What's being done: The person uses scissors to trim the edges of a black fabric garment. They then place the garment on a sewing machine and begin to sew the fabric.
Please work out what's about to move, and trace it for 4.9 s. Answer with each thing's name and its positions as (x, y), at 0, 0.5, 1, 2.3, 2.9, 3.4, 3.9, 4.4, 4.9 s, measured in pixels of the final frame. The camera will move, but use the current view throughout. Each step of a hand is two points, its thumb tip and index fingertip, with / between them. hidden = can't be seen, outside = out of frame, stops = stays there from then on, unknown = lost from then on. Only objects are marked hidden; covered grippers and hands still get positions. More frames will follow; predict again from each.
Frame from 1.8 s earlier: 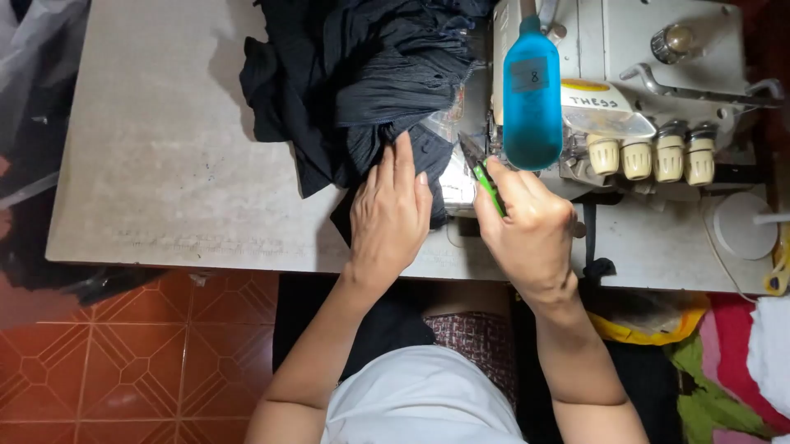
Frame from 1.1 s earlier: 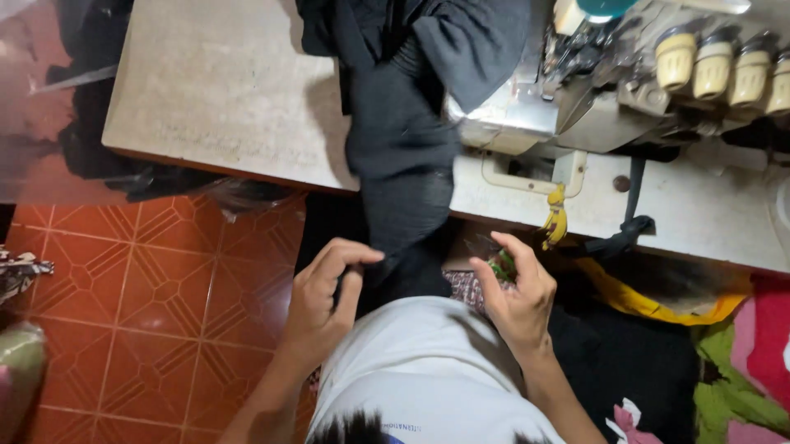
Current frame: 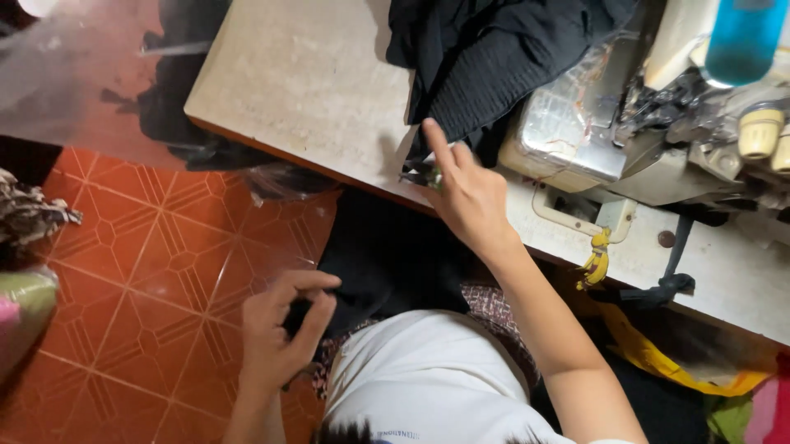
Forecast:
green-handled thread snips: (426, 175) (464, 237) (391, 165) (474, 159) (425, 217) (377, 272) (455, 135) (433, 128) (461, 185)
chain of sewn black fabric pieces: (494, 62) (464, 64) (464, 64) (464, 64) (467, 42) (445, 72) (462, 61) (453, 52) (457, 51)
bunch of black fabric pieces: (302, 314) (346, 232) (320, 254) (336, 228) (268, 273) (295, 272) (331, 266) (264, 274) (340, 235)
left hand: (327, 293)/(333, 283) (324, 281)/(351, 265) (326, 295)/(346, 287) (329, 280)/(327, 272) (235, 295)/(216, 293) (291, 293)/(289, 284) (282, 305)/(294, 295) (296, 302)/(256, 269) (328, 314)/(340, 281)
right hand: (416, 189)/(430, 123) (432, 276)/(454, 207) (390, 169)/(402, 153) (463, 163)/(487, 151) (474, 117)/(472, 104) (348, 277)/(341, 253) (455, 143)/(465, 133) (416, 131)/(425, 115) (450, 185)/(466, 158)

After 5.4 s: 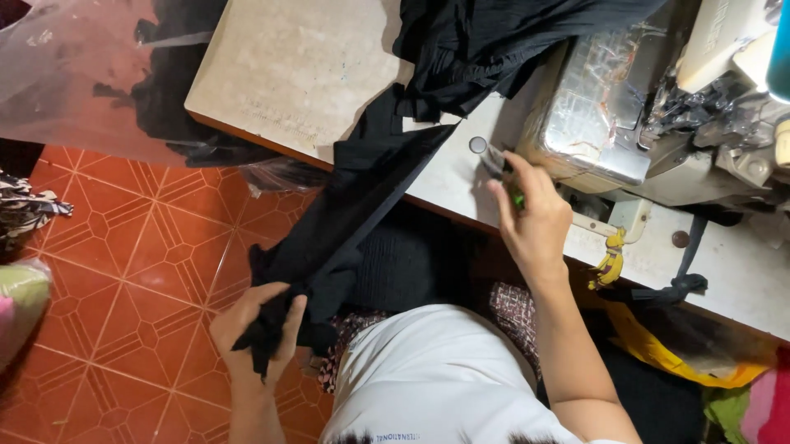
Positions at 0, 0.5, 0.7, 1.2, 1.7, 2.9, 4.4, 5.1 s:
green-handled thread snips: (506, 176) (475, 144) (485, 164) (470, 131) (351, 379) (377, 242) (386, 335) (368, 169)
chain of sewn black fabric pieces: (488, 49) (488, 49) (488, 49) (508, 40) (507, 38) (457, 63) (471, 62) (471, 62)
bunch of black fabric pieces: (327, 247) (332, 245) (323, 244) (262, 271) (342, 276) (318, 292) (312, 274) (316, 296)
left hand: (299, 295)/(290, 292) (312, 301)/(299, 296) (298, 296)/(283, 296) (240, 300)/(214, 314) (345, 311)/(343, 273) (348, 297)/(317, 242) (331, 307)/(331, 296) (332, 338)/(324, 335)
right hand: (492, 181)/(506, 157) (476, 151)/(481, 135) (478, 166)/(490, 148) (447, 133)/(483, 93) (362, 369)/(329, 348) (400, 238)/(378, 225) (384, 313)/(355, 291) (391, 174)/(376, 158)

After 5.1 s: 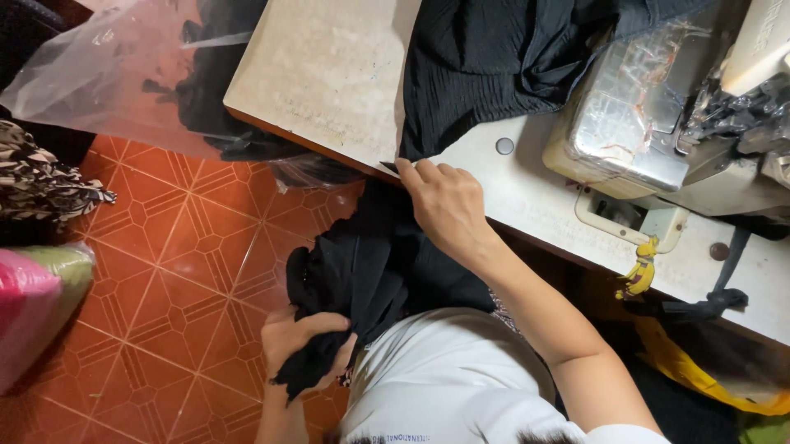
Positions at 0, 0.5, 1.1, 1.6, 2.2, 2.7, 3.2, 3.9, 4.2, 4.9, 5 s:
green-handled thread snips: (395, 169) (380, 300) (474, 166) (469, 146) (474, 188) (454, 174) (415, 225) (410, 199) (364, 341) (405, 219) (397, 215)
chain of sewn black fabric pieces: (500, 62) (487, 83) (492, 74) (492, 74) (492, 74) (492, 74) (492, 74) (485, 64) (485, 59) (463, 94) (463, 94)
bunch of black fabric pieces: (339, 290) (346, 272) (349, 271) (354, 257) (320, 291) (270, 306) (287, 321) (304, 304) (321, 283) (306, 329) (312, 327)
left hand: (354, 331)/(346, 328) (372, 287)/(350, 250) (355, 305)/(343, 302) (348, 291)/(351, 284) (290, 336)/(275, 317) (250, 336)/(245, 320) (243, 368)/(246, 352) (293, 324)/(285, 308) (353, 328)/(340, 285) (321, 363)/(319, 345) (325, 363)/(322, 345)
right hand: (417, 175)/(403, 158) (400, 276)/(360, 262) (479, 170)/(489, 166) (484, 156)/(478, 152) (453, 198)/(473, 169) (433, 192)/(454, 159) (419, 231)/(420, 210) (436, 202)/(419, 192) (364, 330)/(326, 329) (413, 225)/(412, 207) (399, 220)/(398, 203)

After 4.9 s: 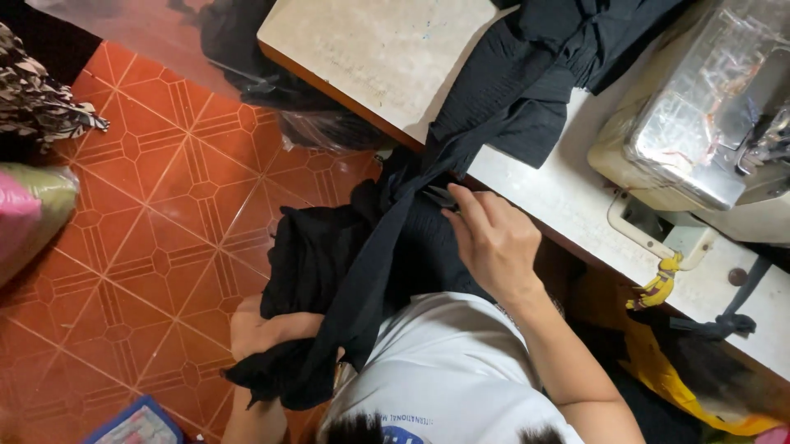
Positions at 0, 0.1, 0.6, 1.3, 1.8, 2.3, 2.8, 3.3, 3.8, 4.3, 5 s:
green-handled thread snips: (444, 199) (437, 193) (443, 177) (517, 178) (493, 141) (436, 334) (522, 169) (472, 136) (409, 355) (458, 149) (437, 230)
chain of sewn black fabric pieces: (537, 74) (537, 74) (579, 44) (588, 38) (588, 38) outside (559, 41) (563, 32) (606, 10) (538, 39) (542, 34)
bunch of black fabric pieces: (321, 296) (328, 294) (342, 285) (363, 277) (359, 278) (369, 248) (373, 277) (371, 279) (372, 258) (373, 274) (364, 271)
left hand: (333, 332)/(333, 314) (337, 333)/(338, 315) (355, 314)/(350, 296) (367, 309)/(362, 271) (349, 304)/(350, 275) (355, 300)/(361, 268) (375, 318)/(381, 294) (366, 317)/(380, 294) (356, 317)/(355, 257) (373, 299)/(386, 287) (356, 305)/(372, 280)
right hand: (451, 206)/(455, 187) (438, 199)/(441, 181) (460, 189)/(440, 167) (478, 208)/(514, 161) (482, 144)/(506, 111) (422, 307)/(409, 293) (509, 171)/(524, 148) (467, 145)/(488, 102) (411, 321)/(391, 316) (464, 150)/(467, 138) (450, 209)/(426, 198)

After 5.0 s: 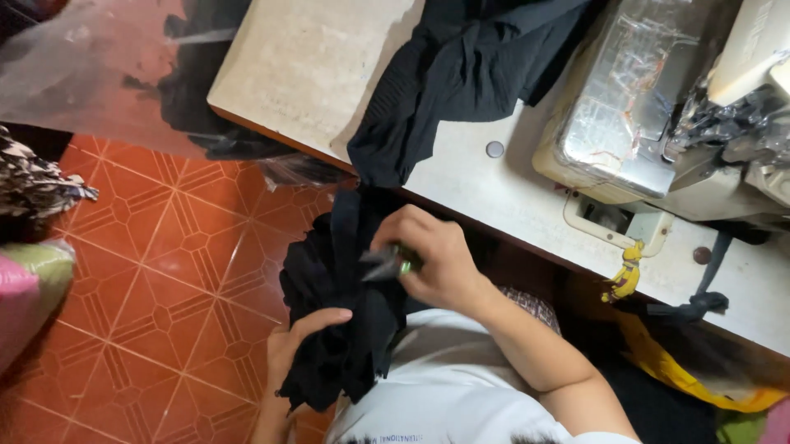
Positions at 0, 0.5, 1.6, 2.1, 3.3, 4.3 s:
green-handled thread snips: (395, 263) (402, 265) (500, 163) (501, 165) (387, 385) (465, 182)
chain of sewn black fabric pieces: (451, 74) (480, 97) (545, 61) (545, 61) (578, 40) (547, 59)
bunch of black fabric pieces: (339, 308) (330, 311) (367, 303) (355, 306) hidden (355, 317)
left hand: (337, 343)/(347, 317) (340, 341)/(336, 314) (368, 352)/(361, 327) (351, 351)/(347, 327) unknown
right hand: (405, 240)/(379, 234) (384, 262)/(376, 256) (496, 166)/(511, 150) (497, 172)/(511, 156) (382, 361)/(349, 371) (466, 182)/(475, 177)

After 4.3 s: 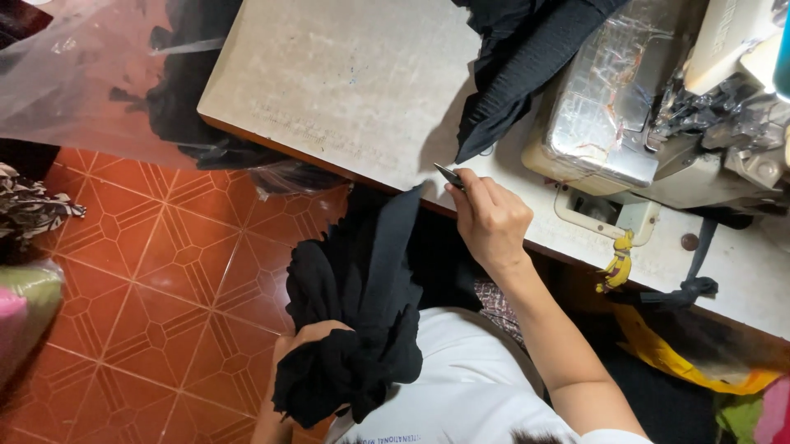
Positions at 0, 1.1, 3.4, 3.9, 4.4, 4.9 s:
green-handled thread snips: (453, 179) (446, 308) (452, 176) (418, 296) (419, 401) (440, 220)
chain of sewn black fabric pieces: (525, 55) (446, 94) (499, 64) (485, 77) (445, 94) (444, 102)
bunch of black fabric pieces: (352, 321) (365, 335) hidden (360, 323) (364, 312) (351, 356)
left hand: (316, 330)/(334, 328) (357, 367)/(376, 348) unknown
right hand: (454, 180)/(463, 174) (428, 319)/(423, 274) (458, 183)/(461, 170) (439, 284)/(420, 275) (429, 378)/(381, 367) (446, 224)/(451, 215)

